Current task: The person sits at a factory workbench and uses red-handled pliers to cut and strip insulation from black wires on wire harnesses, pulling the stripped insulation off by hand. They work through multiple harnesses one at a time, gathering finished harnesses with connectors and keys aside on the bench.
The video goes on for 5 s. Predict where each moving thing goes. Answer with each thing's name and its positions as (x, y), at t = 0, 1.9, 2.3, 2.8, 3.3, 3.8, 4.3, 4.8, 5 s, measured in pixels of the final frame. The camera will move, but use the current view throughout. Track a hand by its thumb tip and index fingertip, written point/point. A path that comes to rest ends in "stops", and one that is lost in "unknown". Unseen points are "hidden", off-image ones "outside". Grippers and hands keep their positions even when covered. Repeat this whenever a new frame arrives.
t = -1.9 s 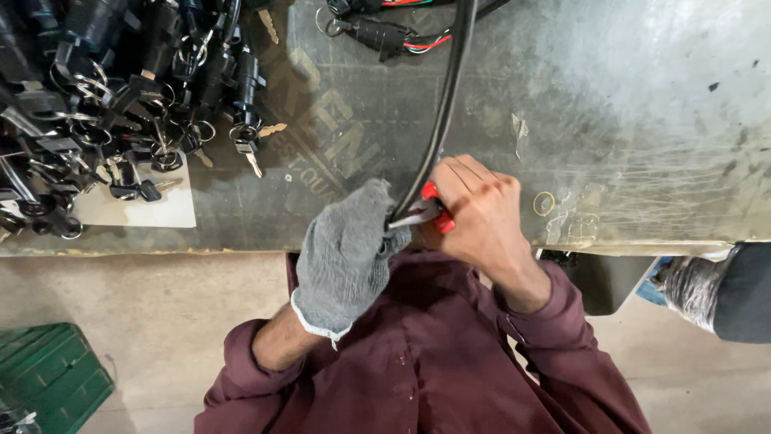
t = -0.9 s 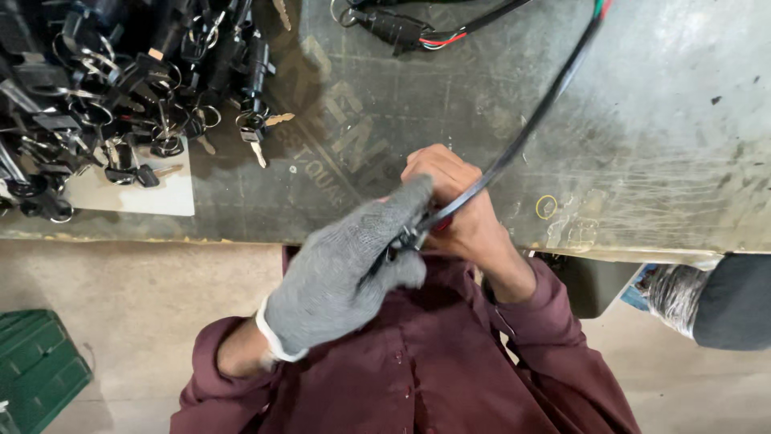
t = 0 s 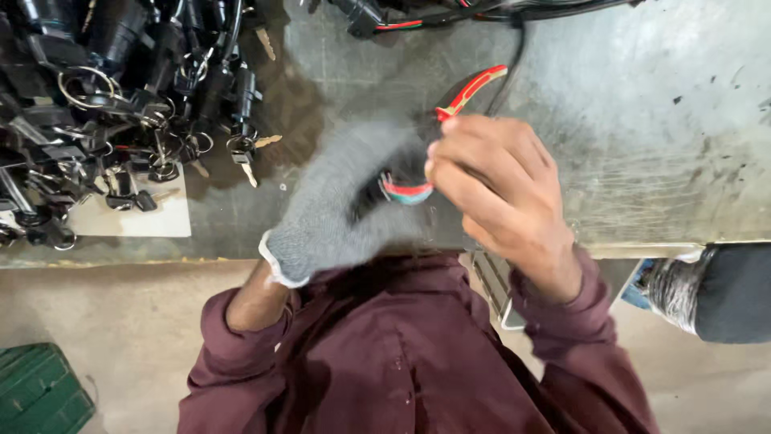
black key-switch wire harness: (424, 187) (362, 173) (352, 223) (355, 203) (377, 192) (388, 219) (414, 172) (435, 185) (426, 193)
left hand: (422, 217)/(419, 143) (359, 209)/(378, 185) (391, 226)/(380, 201) (391, 229)/(381, 199) (408, 240)/(414, 198) (407, 265)/(409, 244) (402, 219)/(398, 149) (385, 221)/(389, 182) (398, 228)/(392, 177)
right hand: (447, 170)/(434, 157) (424, 178)/(420, 142) (396, 218)/(391, 181) (410, 216)/(399, 187) (407, 228)/(383, 213) (397, 263)/(373, 225) (425, 213)/(434, 174) (436, 198)/(418, 177) (430, 192)/(411, 180)

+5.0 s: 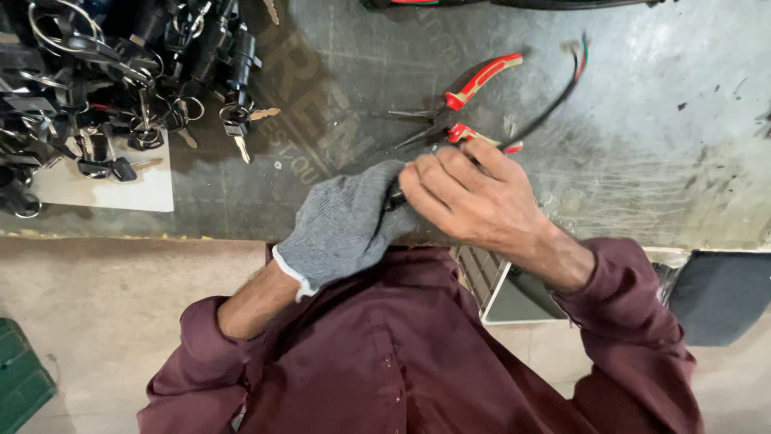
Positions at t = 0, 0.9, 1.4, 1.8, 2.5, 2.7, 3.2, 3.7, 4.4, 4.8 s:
red-handled pliers: (460, 116) (438, 193) (415, 198) (414, 206) (410, 215) (404, 209) (413, 205) (454, 108) stops
black key-switch wire harness: (428, 183) (420, 198) (412, 205) (396, 193) (405, 189) (428, 226) (412, 179) hidden hidden hidden
black key-switch wire harness: (416, 2) (416, 2) (416, 2) (416, 2) hidden hidden hidden (424, 10) (383, 206) (355, 231)
left hand: (397, 217)/(395, 164) (377, 236)/(392, 199) (386, 268)/(377, 176) (381, 234)/(358, 175) (382, 244)/(371, 169) (394, 284)/(408, 201) (382, 233)/(373, 158) (280, 108)/(191, 17) (370, 243)/(381, 233) (365, 191)/(377, 169)
right hand: (433, 182)/(415, 168) (419, 191)/(426, 172) (372, 193)/(411, 177) (379, 199)/(408, 185) (378, 225)/(405, 192) (353, 221)/(395, 202) (392, 184)/(411, 169) (452, 15)/outside (426, 200)/(407, 168) (344, 278)/(329, 269)

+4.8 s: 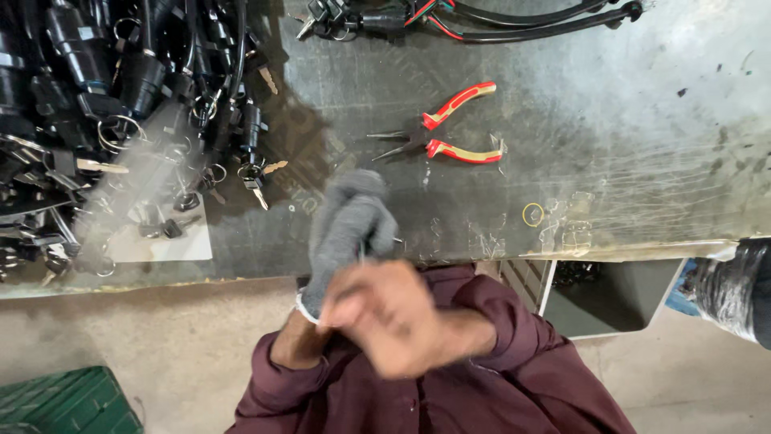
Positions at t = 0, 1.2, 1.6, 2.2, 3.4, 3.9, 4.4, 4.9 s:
red-handled pliers: (438, 135) (438, 135) (438, 135) (438, 135) (438, 135) (436, 147) (402, 220) (406, 222)
black key-switch wire harness: (355, 259) (389, 233) (355, 226) (353, 223) (373, 185) (365, 193) (394, 227) (368, 218)
left hand: (366, 221)/(376, 199) (396, 256)/(418, 237) (383, 231)/(374, 209) (391, 241)/(380, 205) (384, 220)/(385, 192) (366, 227)/(371, 209) (370, 256)/(365, 213) (390, 273)/(357, 206)
right hand: (339, 303)/(329, 297) (625, 151)/(555, 143) (419, 232)/(404, 204) (404, 232)/(399, 203) (399, 212)/(403, 183) (417, 172)/(442, 129) (382, 219)/(395, 202) (399, 221)/(400, 200)

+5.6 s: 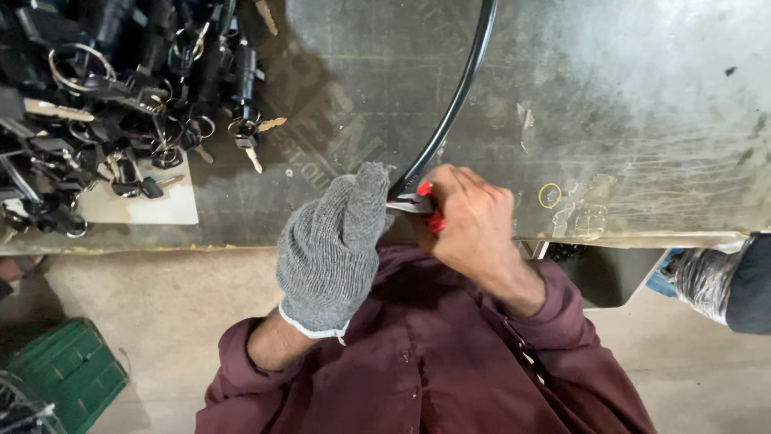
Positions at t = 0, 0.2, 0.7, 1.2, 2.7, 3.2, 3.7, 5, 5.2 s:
red-handled pliers: (428, 206) (419, 215) (417, 205) (428, 145) (450, 117) stops
black key-switch wire harness: (410, 177) (407, 181) (436, 228) hidden hidden hidden hidden hidden hidden
black key-switch wire harness: hidden hidden hidden hidden hidden hidden hidden (428, 82) (416, 97)
left hand: (379, 219)/(374, 172) (373, 219)/(372, 174) (405, 292)/(414, 207) (317, 200)/(263, 125) (392, 167)/(367, 92) unknown
right hand: (412, 214)/(427, 189) (399, 229)/(419, 199) (372, 221)/(409, 200) (405, 171)/(432, 127) outside outside outside (451, 98)/(481, 54) (470, 94)/(506, 58)

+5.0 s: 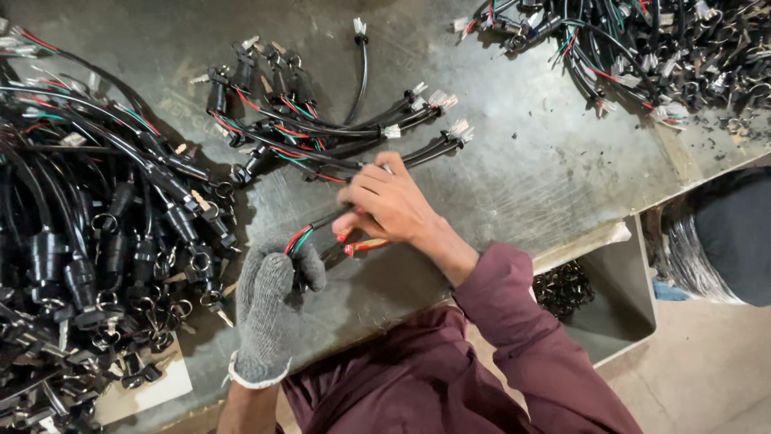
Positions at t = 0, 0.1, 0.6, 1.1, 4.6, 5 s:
black key-switch wire harness: (316, 225) (313, 237) (320, 246) (333, 248) (335, 234) (319, 234)
left hand: (281, 265)/(302, 259) (280, 270)/(289, 263) (311, 280)/(315, 272) (333, 278)/(322, 262) (335, 267)/(324, 253) (319, 271)/(312, 258)
right hand: (343, 227)/(347, 197) (353, 220)/(360, 193) (356, 225)/(373, 196) (339, 272)/(342, 237) unknown

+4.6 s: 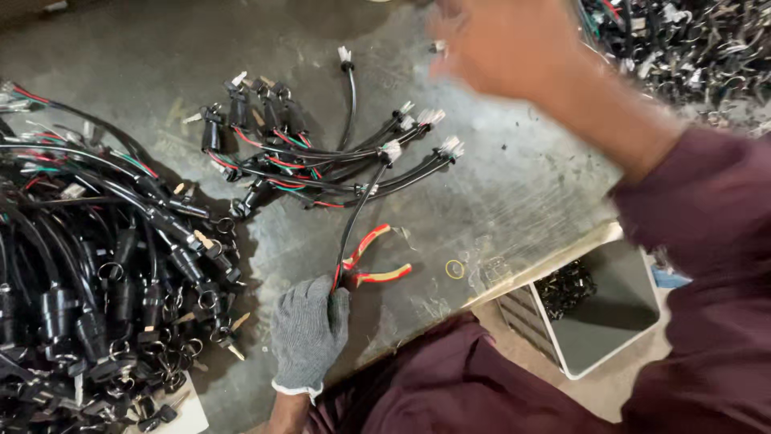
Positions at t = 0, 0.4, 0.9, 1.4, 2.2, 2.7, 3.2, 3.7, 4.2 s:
black key-switch wire harness: (340, 259) (324, 262) (341, 294) (331, 372) (402, 354) (275, 312) (276, 318) (292, 327) (293, 349)
left hand: (343, 292)/(331, 278) (327, 298)/(320, 285) (343, 323)/(334, 302) (292, 350)/(292, 326) (396, 381)/(405, 370) (277, 344)/(299, 337) (285, 344)/(299, 302) (311, 339)/(316, 301) (294, 343)/(296, 309)

